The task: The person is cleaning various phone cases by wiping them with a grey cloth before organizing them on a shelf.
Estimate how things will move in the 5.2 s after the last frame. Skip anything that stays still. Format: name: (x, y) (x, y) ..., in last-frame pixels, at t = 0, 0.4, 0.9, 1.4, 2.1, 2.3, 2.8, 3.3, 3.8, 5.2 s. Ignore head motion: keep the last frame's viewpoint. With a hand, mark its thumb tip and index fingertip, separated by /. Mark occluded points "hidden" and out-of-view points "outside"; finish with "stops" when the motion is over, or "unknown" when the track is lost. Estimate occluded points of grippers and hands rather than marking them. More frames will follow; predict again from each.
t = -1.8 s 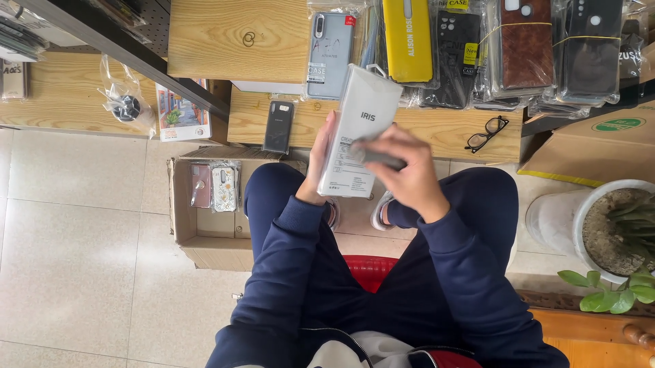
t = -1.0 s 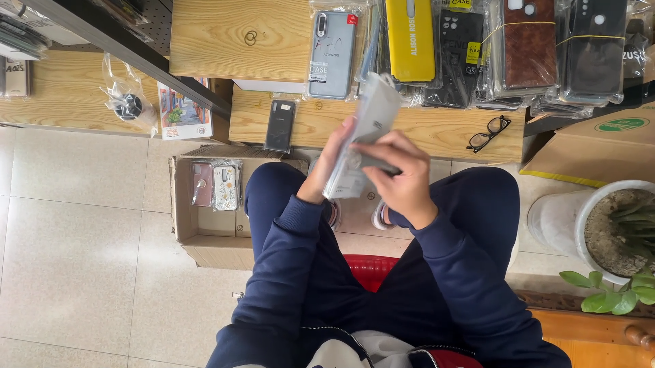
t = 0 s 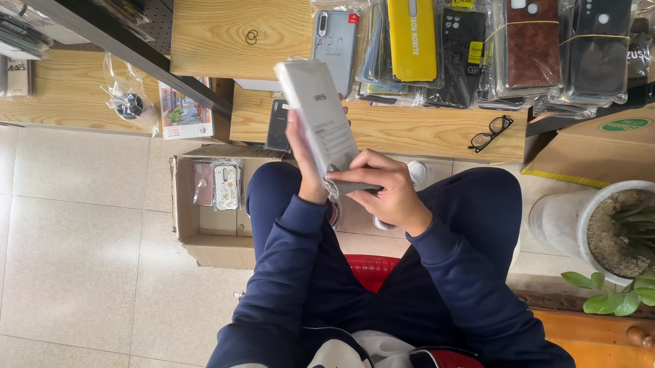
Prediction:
white IRIS phone case box: (318, 123) (312, 119) (369, 139) (374, 155) (368, 138) (364, 134) (362, 133) (368, 142) (373, 145) (368, 139)
rolled grey cloth: (352, 184) (372, 163) (388, 152) (420, 137) (389, 149) (396, 141) (408, 136) (432, 129) (441, 125) (425, 130)
left hand: (288, 116)/(326, 95) (274, 102)/(326, 83) (345, 125)/(372, 123) (379, 131)/(396, 118) (354, 119)/(383, 114) (340, 117)/(371, 119) (324, 115)/(359, 119) (344, 112)/(387, 127) (356, 119)/(395, 133) (340, 115)/(382, 119)
right hand: (343, 180)/(332, 175) (360, 158)/(355, 151) (376, 146)/(372, 136) (409, 124)/(412, 115) (375, 143)/(372, 134) (388, 134)/(385, 126) (393, 126)/(396, 119) (421, 115)/(425, 110) (432, 112)/(436, 108) (413, 121)/(415, 115)

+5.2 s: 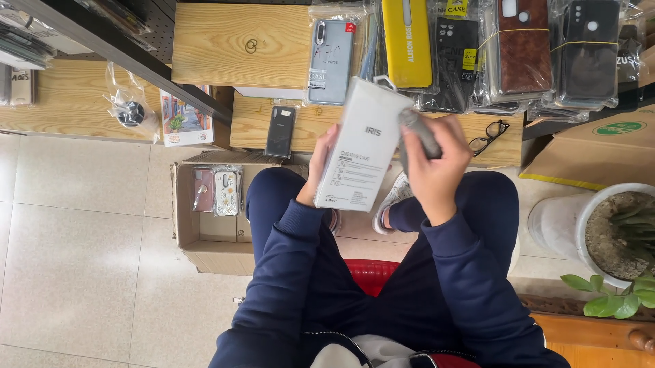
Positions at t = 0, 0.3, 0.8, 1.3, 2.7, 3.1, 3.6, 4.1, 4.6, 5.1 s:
white IRIS phone case box: (364, 144) (351, 136) (348, 136) (371, 162) (365, 147) (370, 155) (373, 149) (351, 142) (379, 144) (356, 145)
rolled grey cloth: (420, 135) (400, 143) (400, 143) (428, 136) (429, 134) (421, 138) (426, 137) (415, 140) (430, 131) (412, 138)
left hand: (337, 121)/(379, 125) (314, 118)/(343, 113) (309, 120)/(342, 117) (375, 150)/(395, 127) (334, 124)/(358, 128) (368, 143)/(390, 119) (386, 151)/(387, 111) (373, 132)/(347, 110) (374, 150)/(382, 134) (365, 125)/(360, 135)
right hand: (408, 126)/(410, 120) (387, 137)/(389, 130) (384, 135)/(389, 132) (417, 125)/(423, 124) (413, 118)/(415, 123) (408, 127)/(412, 124) (413, 126)/(417, 119) (402, 130)/(404, 125) (418, 117)/(420, 122) (395, 128)/(400, 133)

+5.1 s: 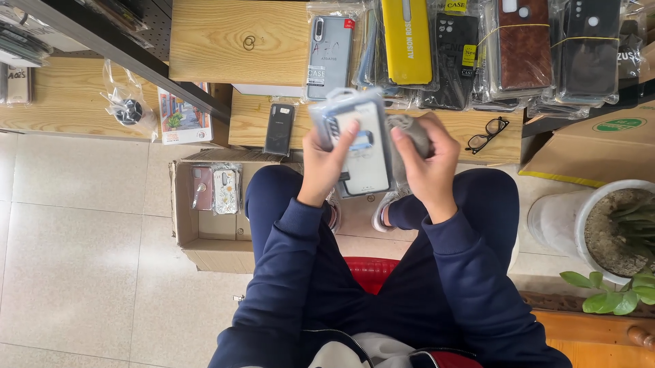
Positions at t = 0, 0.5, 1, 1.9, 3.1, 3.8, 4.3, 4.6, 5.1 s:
white IRIS phone case box: (355, 143) (356, 145) (354, 143) (372, 144) (343, 140) (364, 170) (363, 174) (357, 169) (349, 153)
rolled grey cloth: (411, 136) (410, 137) (409, 137) (424, 132) (397, 142) (401, 140) (402, 140) (389, 147) (374, 159)
left hand: (364, 123)/(359, 134) (360, 115)/(359, 119) (354, 115)/(354, 119) (381, 139)/(378, 136) (324, 101)/(329, 110) (355, 125)/(382, 129) (369, 136)/(390, 141) (358, 133)/(379, 135) (330, 118)/(364, 119)
right hand: (395, 126)/(399, 131) (393, 128)/(397, 129) (389, 126)/(394, 132) (415, 118)/(415, 123) (379, 135)/(385, 140) (385, 130)/(391, 136) (388, 136)/(394, 138) (374, 143)/(380, 141) (359, 160)/(359, 155)

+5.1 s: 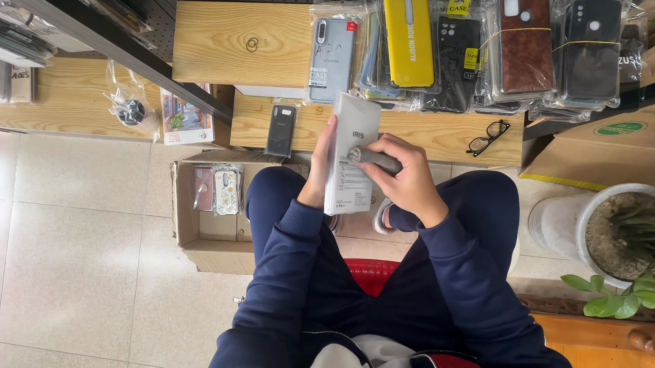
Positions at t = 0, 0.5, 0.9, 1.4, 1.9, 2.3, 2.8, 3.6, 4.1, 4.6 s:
white IRIS phone case box: (351, 153) (283, 144) (187, 139) (240, 150) (248, 98) (248, 89) (261, 90) stops
rolled grey cloth: (376, 159) (389, 149) (383, 152) (394, 143) (401, 160) (395, 160) (380, 146) (385, 134) (388, 132) (402, 127)
bagged grey-blue phone case with red sticker: (333, 59) (333, 59) (333, 59) (333, 59) (333, 59) (333, 59) (333, 59) (332, 44) (326, 43) (314, 36)
left hand: (332, 119)/(366, 120) (249, 115)/(295, 80) (142, 131)/(196, 86) (282, 139)/(240, 125) (295, 111)/(252, 91) (289, 97)/(240, 74) (313, 87)/(310, 93) (311, 73)/(310, 75) (304, 69)/(304, 68) (317, 93)/(304, 72)
right hand: (361, 160)/(361, 155) (376, 148)/(378, 147) (368, 152)/(375, 151) (378, 142)/(388, 141) (383, 157)/(392, 159) (377, 157)/(386, 158) (362, 143)/(371, 146) (367, 132)/(372, 134) (374, 131)/(377, 130) (387, 124)/(393, 126)

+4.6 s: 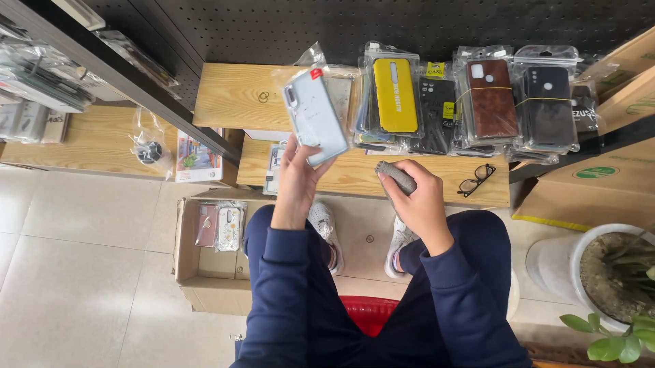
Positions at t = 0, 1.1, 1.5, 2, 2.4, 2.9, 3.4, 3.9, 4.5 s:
rolled grey cloth: (396, 177) (391, 189) (426, 169) (417, 174) (408, 176) (417, 172) (411, 180) (395, 189) (364, 203)
bagged grey-blue phone case with red sticker: (314, 117) (361, 149) (373, 172) (371, 167) (365, 162) (371, 164) (376, 179) (376, 176) (361, 149)
left hand: (319, 146)/(307, 126) (354, 173)/(365, 155) (372, 154)/(393, 172) (350, 160)/(382, 158) (342, 150)/(377, 147) (344, 153)/(383, 152) (350, 156)/(400, 165) (361, 157)/(395, 168) (325, 141)/(380, 135)
right hand: (383, 174)/(388, 175) (380, 185)/(376, 180) (415, 158)/(416, 154) (410, 169)/(410, 162) (398, 171)/(396, 165) (406, 165)/(406, 158) (403, 174)/(406, 167) (384, 183)/(380, 173) (361, 197)/(350, 192)

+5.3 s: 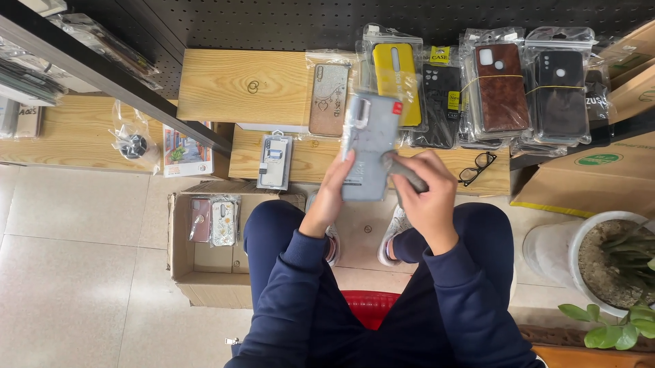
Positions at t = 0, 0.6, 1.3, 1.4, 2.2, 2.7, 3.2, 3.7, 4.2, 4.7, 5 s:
rolled grey cloth: (404, 173) (433, 165) (443, 160) (434, 165) (385, 190) (389, 185) (400, 179) (437, 166) (418, 170) (399, 180) (417, 170)
bagged grey-blue phone case with red sticker: (369, 146) (393, 171) (390, 172) (392, 175) (388, 163) (366, 148) (366, 147) (394, 181) (375, 157) (361, 146) (374, 157)
left hand: (358, 145)/(356, 130) (373, 171)/(376, 169) (375, 155)/(395, 163) (385, 156)/(397, 170) (344, 151)/(385, 159) (329, 149)/(364, 139) (352, 154)/(360, 132) (387, 185)/(403, 174) (368, 146)/(369, 141) (343, 147)/(345, 136) (358, 152)/(363, 137)
right hand: (397, 166)/(391, 157) (421, 152)/(426, 149) (434, 148)/(438, 144) (422, 151)/(427, 148) (382, 181)/(370, 171) (384, 181)/(374, 170) (391, 173)/(385, 163) (428, 152)/(431, 146) (402, 161)/(407, 157) (384, 180)/(387, 173) (402, 164)/(405, 156)

